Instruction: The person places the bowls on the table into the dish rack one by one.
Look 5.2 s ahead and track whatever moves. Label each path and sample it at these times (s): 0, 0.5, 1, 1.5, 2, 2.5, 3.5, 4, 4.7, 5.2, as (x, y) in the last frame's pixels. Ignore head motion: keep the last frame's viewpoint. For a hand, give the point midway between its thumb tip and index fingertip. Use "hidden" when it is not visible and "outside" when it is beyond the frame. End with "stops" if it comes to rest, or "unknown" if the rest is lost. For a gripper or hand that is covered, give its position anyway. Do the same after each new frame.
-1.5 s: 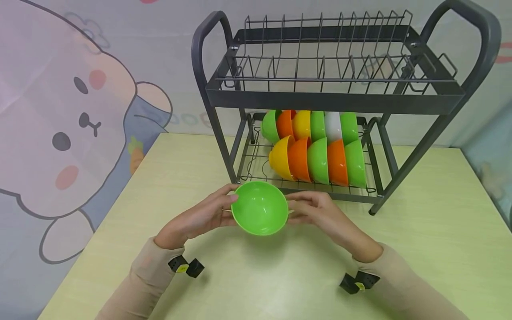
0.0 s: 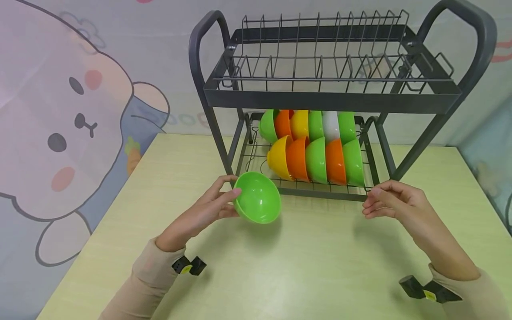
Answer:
green plastic bowl: (257, 197) (256, 194) (256, 187) (255, 178) (255, 169) (256, 163) (259, 156) (261, 154) stops
left hand: (239, 183) (239, 181) (241, 176) (245, 169) (251, 164) (254, 159) (264, 152) (265, 151) stops
right hand: (361, 192) (391, 184) (402, 164) (392, 154) (382, 151) (384, 146) (387, 146) stops

